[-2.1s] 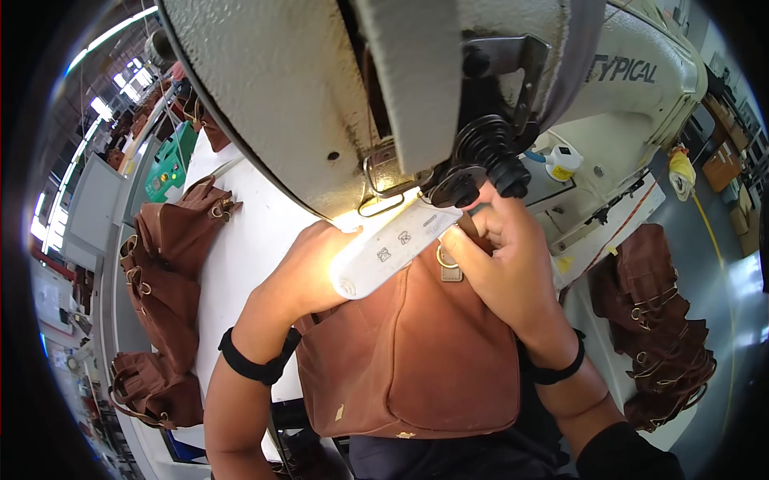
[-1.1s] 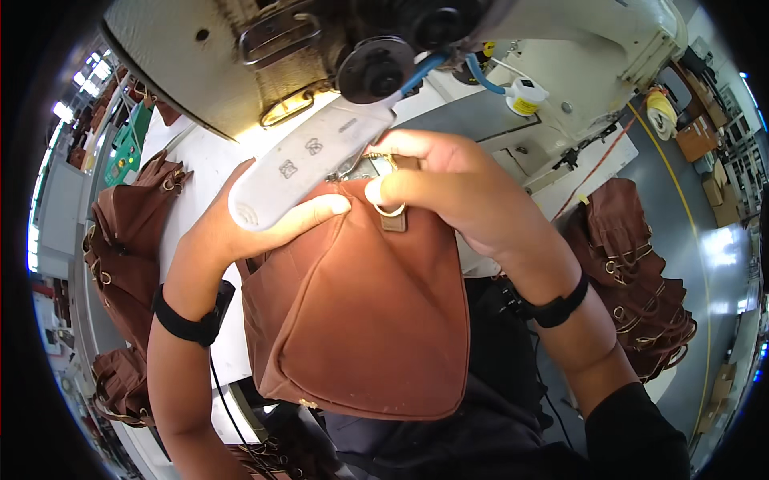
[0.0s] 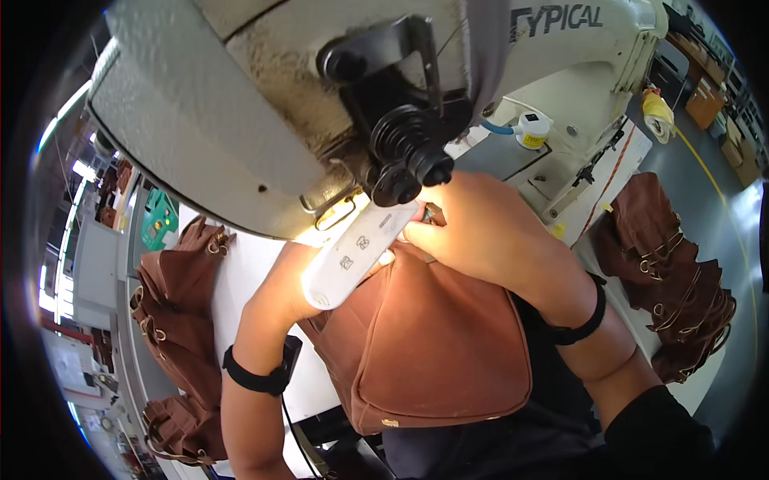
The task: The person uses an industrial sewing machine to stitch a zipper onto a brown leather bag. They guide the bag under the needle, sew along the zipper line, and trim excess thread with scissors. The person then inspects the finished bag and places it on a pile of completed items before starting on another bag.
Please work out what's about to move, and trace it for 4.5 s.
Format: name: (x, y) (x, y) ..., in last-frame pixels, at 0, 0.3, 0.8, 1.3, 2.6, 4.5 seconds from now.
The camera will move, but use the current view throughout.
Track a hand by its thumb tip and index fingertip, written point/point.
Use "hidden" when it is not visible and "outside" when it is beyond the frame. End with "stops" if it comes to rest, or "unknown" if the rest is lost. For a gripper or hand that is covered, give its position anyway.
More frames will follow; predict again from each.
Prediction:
brown leather bag with gold zipper: (427, 342) (428, 334) (362, 338) (364, 307) (321, 310) (355, 289)
left hand: (387, 263)/(380, 216) (382, 262)/(378, 212) (274, 273)/(259, 243) (400, 372)/(338, 307) (413, 333)/(367, 268) (409, 327)/(356, 263)
right hand: (412, 232)/(429, 222) (413, 229)/(430, 221) (428, 280)/(423, 276) (401, 300)/(396, 293) (401, 314)/(413, 321) (395, 326)/(410, 294)

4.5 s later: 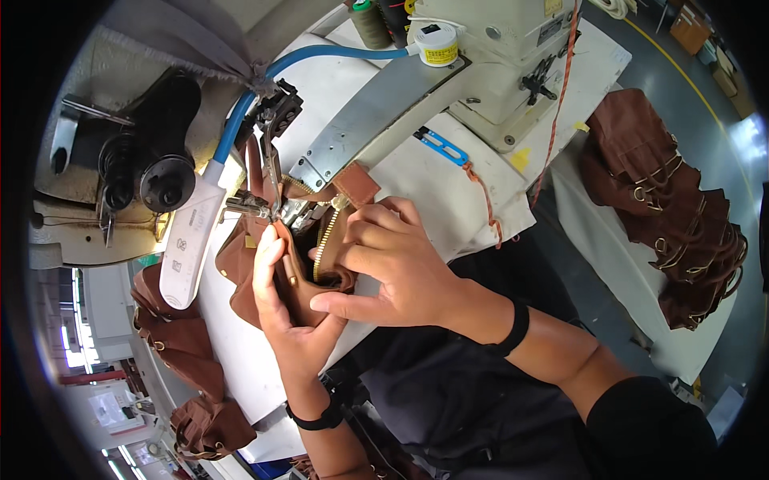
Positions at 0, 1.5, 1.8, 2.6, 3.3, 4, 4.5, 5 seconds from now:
brown leather bag with gold zipper: (279, 266) (284, 276) (289, 267) (253, 270) (257, 270) (260, 264) (287, 252) (285, 254)
left hand: (349, 295)/(276, 240) (364, 285)/(284, 241) (356, 273)/(276, 230) (301, 242)/(271, 226) (302, 244)/(287, 245) (290, 245)/(285, 244) (280, 235)/(277, 231) (266, 222)/(267, 221)
right hand: (324, 299)/(338, 261) (323, 267)/(311, 261) (311, 252)/(307, 254) (345, 255)/(323, 235) (353, 263)/(344, 237) (334, 263)/(330, 268) (317, 246)/(331, 264) (317, 243)/(340, 252)

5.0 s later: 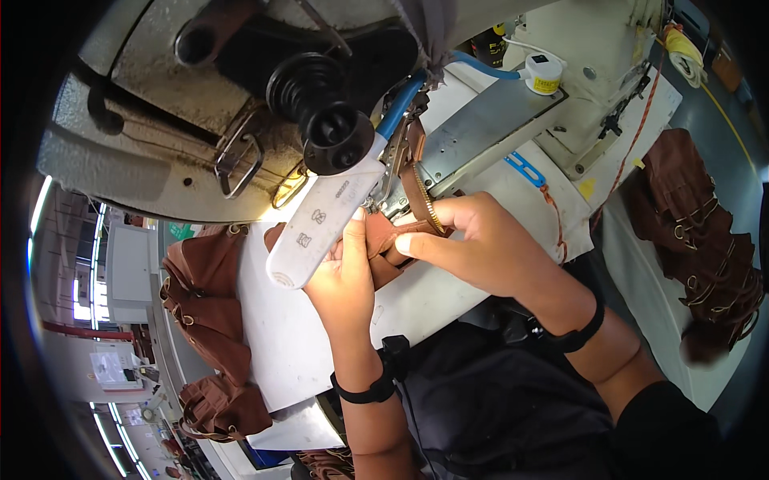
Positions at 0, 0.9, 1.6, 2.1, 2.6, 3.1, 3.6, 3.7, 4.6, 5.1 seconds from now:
brown leather bag with gold zipper: (367, 246) (331, 253) (290, 251) (292, 240) (292, 239) (294, 242) (290, 238) (288, 242) (283, 242) (385, 189)
left hand: (348, 211)/(348, 211) (389, 269)/(386, 242) (384, 270)/(381, 228) (373, 266)/(375, 222) (372, 261)/(378, 224) (376, 259)/(383, 224) (367, 263)/(372, 224) (370, 264)/(376, 226) (367, 268)/(376, 226) (408, 248)/(351, 188)
right hand: (408, 240)/(424, 252) (409, 259)/(388, 251) (414, 215)/(414, 244) (411, 196)/(439, 232) (417, 179)/(394, 188) (420, 216)/(401, 196) (416, 214)/(400, 191) (417, 216)/(401, 193) (415, 213)/(403, 186) (420, 264)/(417, 219)

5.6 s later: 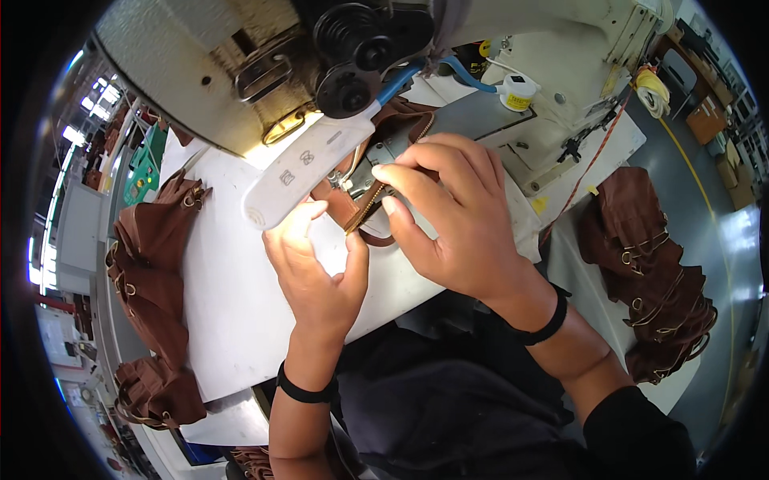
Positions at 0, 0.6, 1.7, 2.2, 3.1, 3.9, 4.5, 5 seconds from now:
brown leather bag with gold zipper: (342, 192) (343, 193) (363, 198) (289, 158) (288, 144) (365, 203) stops
left hand: (347, 233)/(326, 193) (308, 235)/(283, 220) (334, 237)/(349, 205) (352, 234)/(348, 203) (332, 237)/(345, 200) (329, 236)/(343, 201) (326, 237)/(345, 204) (328, 236)/(343, 209)
right hand: (401, 198)/(385, 171) (376, 152)/(390, 142) (373, 163)/(386, 162) unknown

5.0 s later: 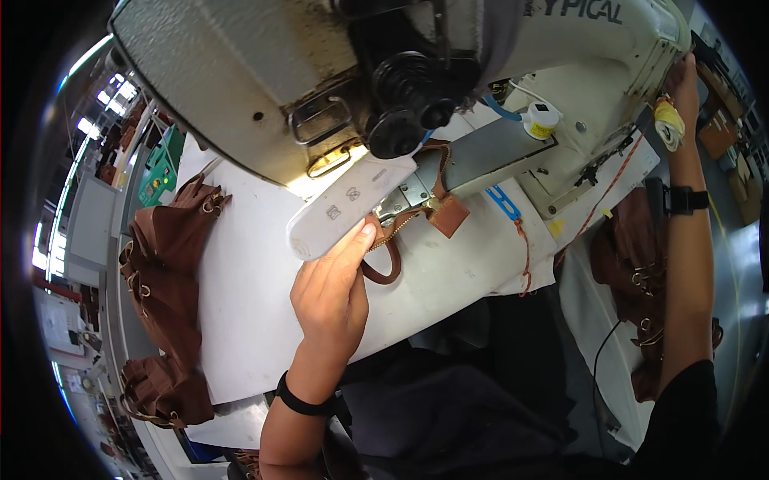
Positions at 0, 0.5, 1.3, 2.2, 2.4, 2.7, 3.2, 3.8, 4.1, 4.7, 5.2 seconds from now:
brown leather bag with gold zipper: (384, 226) (377, 228) (368, 219) (300, 145) (262, 153) (245, 212) (269, 230) (266, 234) stops
blue thread snips: (503, 203) (503, 203) (503, 203) (503, 203) (503, 203) (503, 203) (503, 203) (501, 182) (407, 259) (378, 269) (393, 259)
left hand: (351, 256)/(368, 231) (350, 251)/(359, 231) (362, 265)/(342, 212) (335, 204)/(346, 177) (282, 209)/(284, 174) (288, 251)/(280, 217) (322, 287)/(311, 262) (332, 281)/(333, 260) (325, 286)/(321, 266) (324, 287)/(317, 267) (334, 284)/(332, 261)
right hand: (690, 58)/(663, 52) (694, 78)/(671, 69) unknown

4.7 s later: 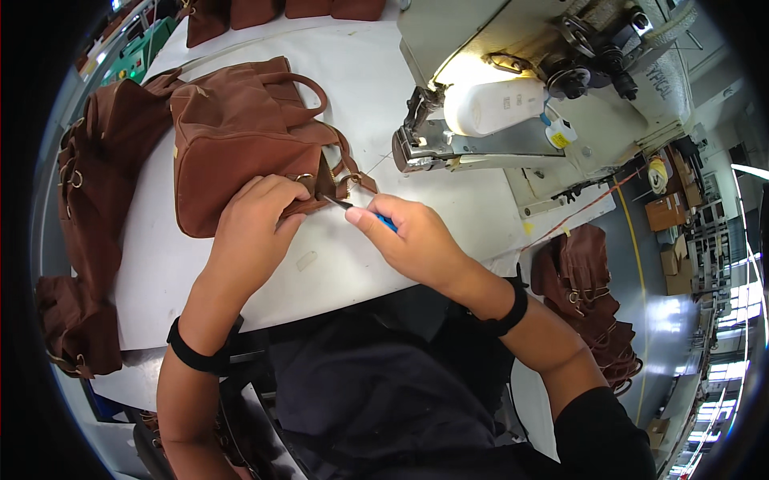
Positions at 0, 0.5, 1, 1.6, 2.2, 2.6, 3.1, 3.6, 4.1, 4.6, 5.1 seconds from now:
brown leather bag with gold zipper: (249, 144) (248, 141) (212, 123) (159, 231) (209, 232) (214, 234) (204, 232) (209, 243) (207, 255) (296, 293) (304, 308)
blue thread snips: (367, 215) (386, 211) (477, 192) (471, 187) (480, 195) (477, 195) (473, 195) (480, 192) (480, 192) (492, 211) hidden
left hand: (297, 220)/(299, 195) (307, 221)/(316, 193) (160, 185)/(144, 142) (166, 342)/(154, 311) (177, 368)/(170, 348) (116, 387)/(117, 371) (93, 278)/(98, 276) (87, 281)/(104, 266) (194, 419)/(179, 407) (312, 446)/(333, 443) (289, 429)/(300, 445)
right hand: (354, 217)/(382, 233) (374, 211)/(397, 224) (466, 193)/(480, 199) (465, 189)/(477, 195) (471, 194)/(482, 200) (472, 195)/(483, 201) (467, 194)/(478, 199) (473, 192)/(482, 197) (478, 188)/(488, 175) (385, 240)/(381, 209) (421, 231)/(402, 207)

